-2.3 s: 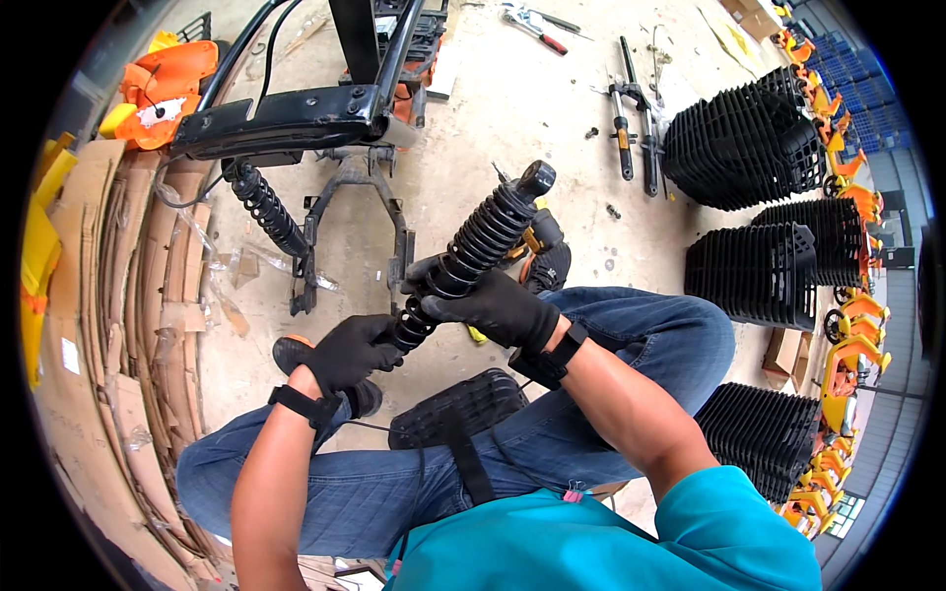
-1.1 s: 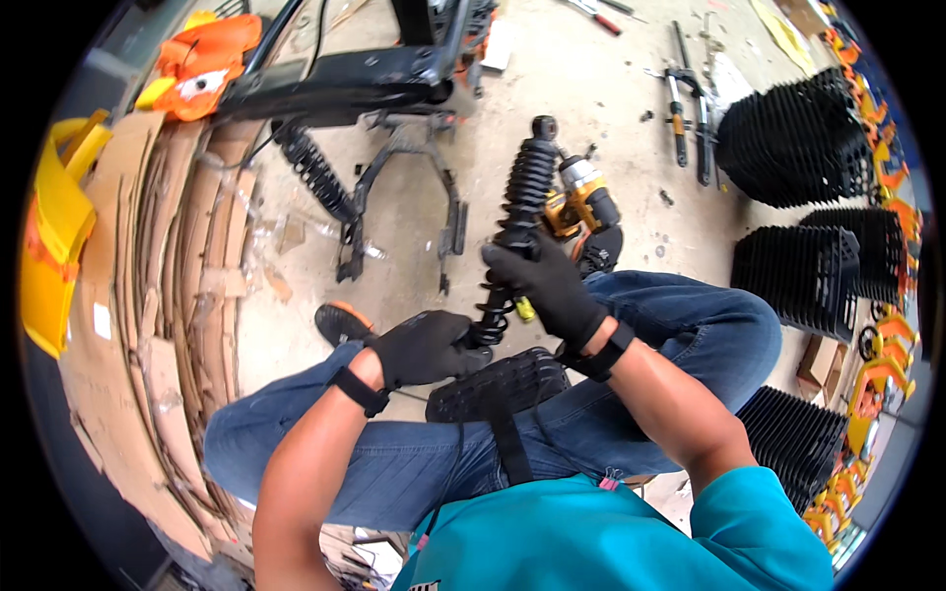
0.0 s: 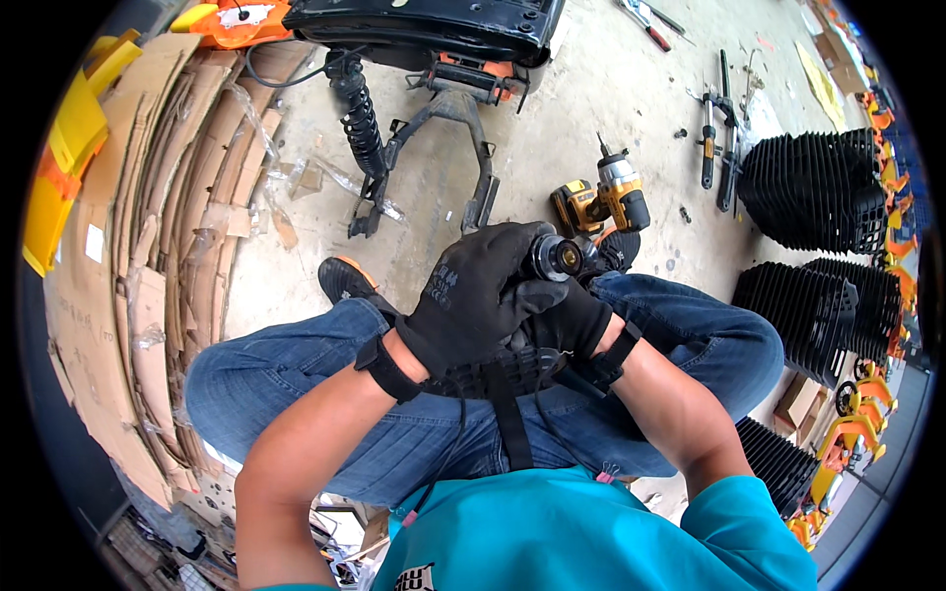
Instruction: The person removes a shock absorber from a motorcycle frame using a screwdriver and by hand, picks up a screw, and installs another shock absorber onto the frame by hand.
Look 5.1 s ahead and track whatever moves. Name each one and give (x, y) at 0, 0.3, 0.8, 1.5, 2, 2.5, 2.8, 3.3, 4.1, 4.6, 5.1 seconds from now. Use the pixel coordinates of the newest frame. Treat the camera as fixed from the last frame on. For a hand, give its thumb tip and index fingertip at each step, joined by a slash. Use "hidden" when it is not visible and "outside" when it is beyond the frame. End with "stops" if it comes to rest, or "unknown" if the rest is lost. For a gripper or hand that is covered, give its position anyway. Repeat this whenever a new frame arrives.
black coil-spring shock absorber: (559, 266) (532, 245) (492, 245) (478, 193) (475, 185) (478, 184) (479, 188) (478, 189) (480, 175) stops
left hand: (550, 289)/(546, 227) (536, 265)/(534, 218) (488, 194)/(504, 181) (493, 128)/(493, 116) (484, 114)/(493, 110) (500, 110)/(497, 96) (500, 121)/(489, 93) (497, 117)/(492, 92) (487, 120)/(479, 90) (490, 118)/(473, 87) (493, 127)/(478, 91)
right hand: (506, 270)/(491, 278) (517, 260)/(518, 276) (471, 304)/(463, 272) (433, 216)/(447, 199) (434, 210)/(453, 192) (435, 204)/(456, 200) (430, 207)/(451, 197) (435, 216)/(450, 199) (444, 210)/(453, 187) (458, 213)/(452, 190) (434, 207)/(442, 179)

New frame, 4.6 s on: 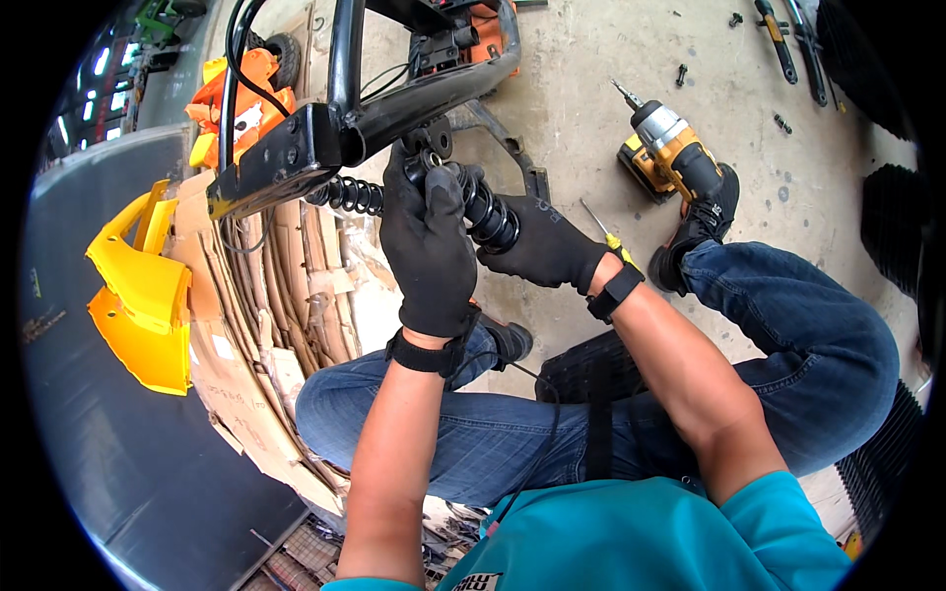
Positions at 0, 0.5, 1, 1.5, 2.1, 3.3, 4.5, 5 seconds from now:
black coil-spring shock absorber: (486, 214) (484, 221) (492, 217) (480, 208) (476, 202) (470, 194) (481, 187) (501, 189)
left hand: (439, 171)/(416, 136) (446, 182)/(420, 141) (446, 176)/(436, 143) (403, 128)/(442, 110) (402, 125)/(443, 121) (444, 131)/(444, 125) (403, 115)/(445, 111) (442, 106)/(476, 117)
right hand: (484, 255)/(473, 230) (461, 255)/(462, 220) (467, 254)/(467, 222) (473, 244)/(474, 216) (465, 241)/(480, 200) (471, 232)/(463, 193) (527, 238)/(523, 180) unknown

